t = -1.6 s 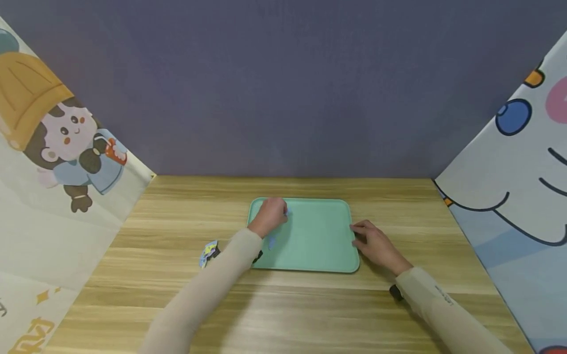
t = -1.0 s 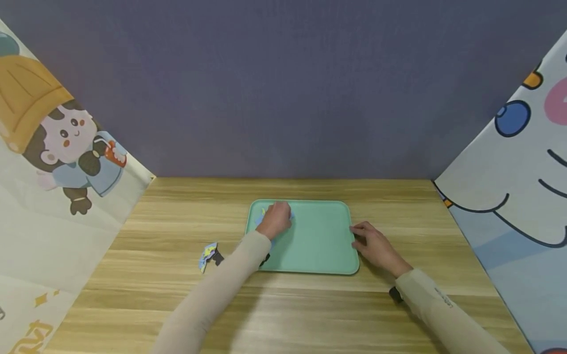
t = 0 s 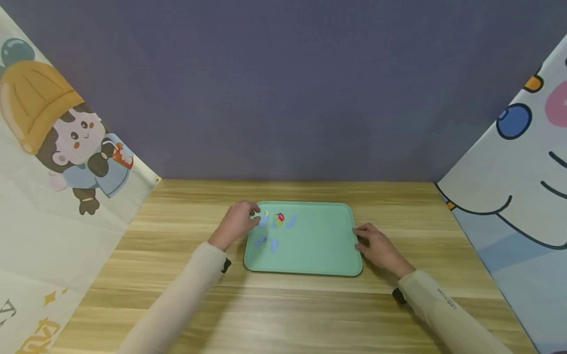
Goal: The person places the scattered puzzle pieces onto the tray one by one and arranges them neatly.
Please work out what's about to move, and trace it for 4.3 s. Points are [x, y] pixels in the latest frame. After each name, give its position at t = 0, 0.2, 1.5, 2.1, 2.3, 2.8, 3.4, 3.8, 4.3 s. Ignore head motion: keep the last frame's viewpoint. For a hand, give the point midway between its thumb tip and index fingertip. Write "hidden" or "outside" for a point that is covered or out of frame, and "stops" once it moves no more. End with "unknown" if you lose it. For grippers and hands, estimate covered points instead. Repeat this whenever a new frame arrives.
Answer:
large blue and yellow puzzle piece: hidden hidden [215, 249] [214, 239] [218, 239] [228, 239] [229, 227] [230, 221] [230, 217]
left hand: [262, 218] [251, 218] [221, 252] [222, 242] [223, 239] [231, 238] [232, 229] [234, 222] [234, 218]

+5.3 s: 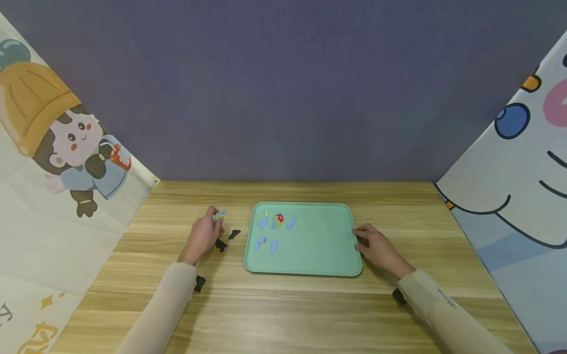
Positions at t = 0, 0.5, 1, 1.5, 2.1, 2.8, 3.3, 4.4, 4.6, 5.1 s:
large blue and yellow puzzle piece: [219, 216] [224, 227] [224, 230] [223, 228] [234, 224] [276, 236] [287, 242] [291, 243] [289, 248] [289, 248]
left hand: [221, 218] [222, 222] [221, 230] [220, 230] [235, 227] [278, 241] [287, 248] [292, 245] [282, 240] [249, 231]

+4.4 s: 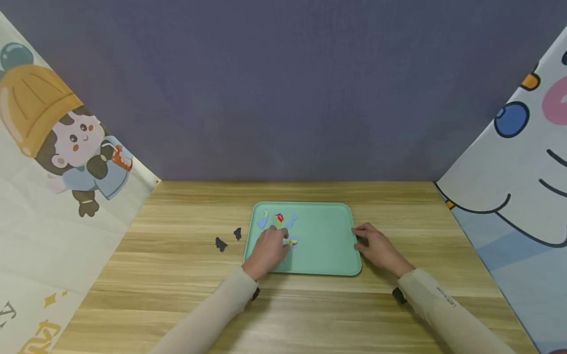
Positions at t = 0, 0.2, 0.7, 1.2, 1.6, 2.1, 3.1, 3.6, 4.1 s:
orange puzzle piece with black back: [237, 233] [237, 233] [237, 233] [237, 233] [237, 232] [239, 229] [227, 221] [230, 221] [233, 222]
left hand: [291, 245] [281, 239] [248, 231] [240, 233] [241, 234] [241, 232] [229, 229] [230, 232] [235, 224]

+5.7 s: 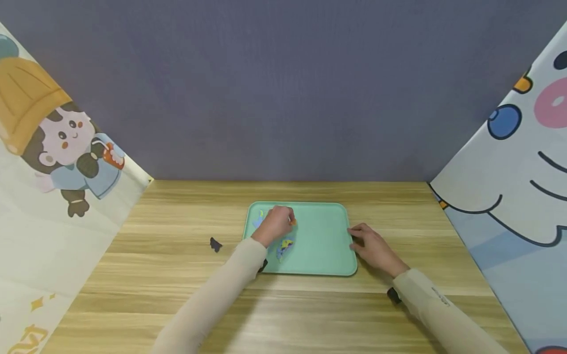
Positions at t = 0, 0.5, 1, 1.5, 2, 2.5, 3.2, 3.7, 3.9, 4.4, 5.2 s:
orange puzzle piece with black back: [293, 221] [297, 220] [301, 220] stops
orange puzzle piece with black back: [215, 244] [215, 244] [215, 244] [215, 244] [215, 244] [215, 244] [218, 236] [219, 231] [220, 229] [208, 228] [214, 229]
left hand: [294, 225] [304, 223] [305, 225] [284, 203] [252, 209] [226, 229] [223, 238] [223, 237] [221, 235] [210, 232] [216, 233]

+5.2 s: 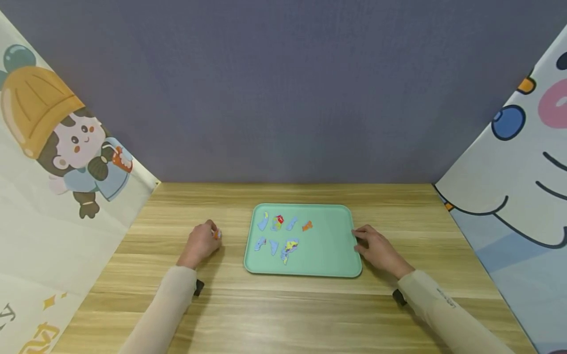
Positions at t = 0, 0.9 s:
orange puzzle piece with black back: [215, 234] [258, 229]
left hand: [218, 238] [261, 234]

